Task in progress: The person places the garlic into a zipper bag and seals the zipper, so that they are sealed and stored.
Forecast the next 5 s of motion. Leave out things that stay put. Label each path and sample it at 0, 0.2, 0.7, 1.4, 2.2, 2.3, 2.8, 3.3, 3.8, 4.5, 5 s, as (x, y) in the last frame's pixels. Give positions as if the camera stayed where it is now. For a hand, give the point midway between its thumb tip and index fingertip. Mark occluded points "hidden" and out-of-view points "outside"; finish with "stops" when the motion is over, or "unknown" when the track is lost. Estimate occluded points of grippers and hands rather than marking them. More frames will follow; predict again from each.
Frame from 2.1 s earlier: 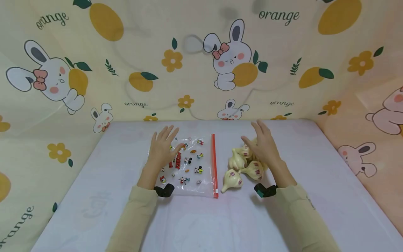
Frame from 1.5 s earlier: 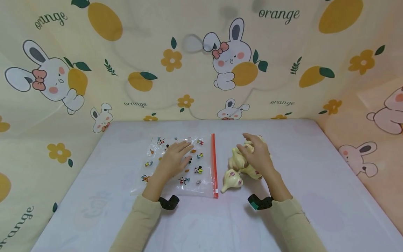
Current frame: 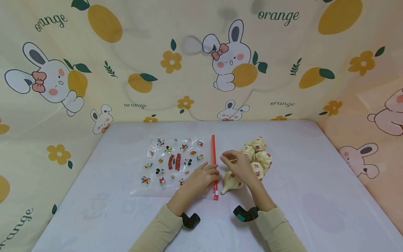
left hand: (220, 179) (220, 179) (217, 177) (214, 168) (213, 166) (213, 167) (215, 162) (212, 163) (208, 163) (201, 153) (201, 153)
right hand: (225, 156) (224, 157) (222, 156) (220, 157) (216, 160) stops

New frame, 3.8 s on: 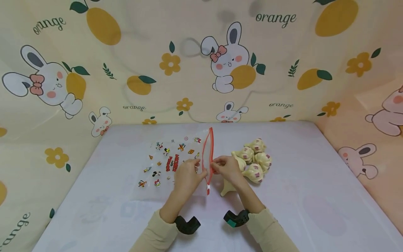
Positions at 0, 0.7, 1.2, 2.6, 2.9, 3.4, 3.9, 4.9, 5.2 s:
garlic bulb: (229, 185) (229, 185) (229, 185) (229, 185) (231, 182) (230, 182) (230, 181) (227, 164) (226, 158)
left hand: (207, 165) (201, 155) (200, 155) stops
right hand: (215, 164) (217, 163) (216, 164) (233, 175) (234, 178) (235, 181) (235, 180) (233, 163) (231, 158)

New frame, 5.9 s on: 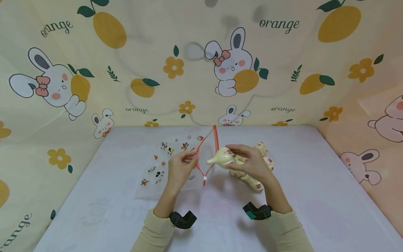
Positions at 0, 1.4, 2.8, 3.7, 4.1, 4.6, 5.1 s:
left hand: (201, 156) (196, 148) (190, 145) stops
right hand: (230, 156) (223, 153) (238, 159) (240, 163) (239, 164) (236, 166) (236, 168)

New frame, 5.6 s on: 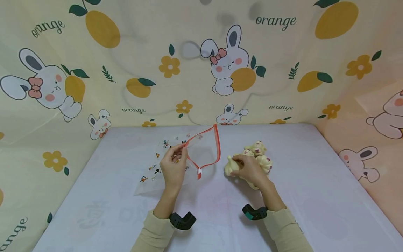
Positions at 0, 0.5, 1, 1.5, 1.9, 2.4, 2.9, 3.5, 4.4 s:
garlic bulb: (232, 168) (232, 164) (233, 159) (232, 155) (231, 153) (224, 153) (214, 152) (210, 155) (190, 163)
right hand: (235, 165) (235, 162) (237, 157) (237, 154) (237, 153) (230, 152) (220, 151) (214, 153) (224, 159)

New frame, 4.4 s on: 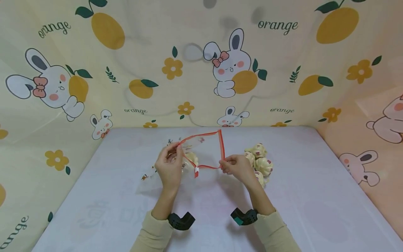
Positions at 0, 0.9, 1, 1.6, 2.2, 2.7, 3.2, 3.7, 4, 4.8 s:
left hand: (184, 144) (199, 153) (197, 152) (194, 150) stops
right hand: (225, 161) (226, 156) (227, 156) (233, 159) (241, 165) (250, 171) (257, 174) (258, 177) (258, 179) (258, 181)

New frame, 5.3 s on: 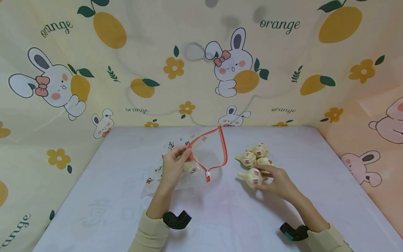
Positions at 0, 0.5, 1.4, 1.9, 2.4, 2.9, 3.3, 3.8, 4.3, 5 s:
garlic bulb: (253, 178) (250, 171) (244, 162) (234, 157) (223, 155) (219, 155) (204, 160) stops
right hand: (257, 178) (256, 171) (249, 162) (239, 157) (228, 155) (224, 153) (229, 155) (241, 157) (258, 155) (271, 159)

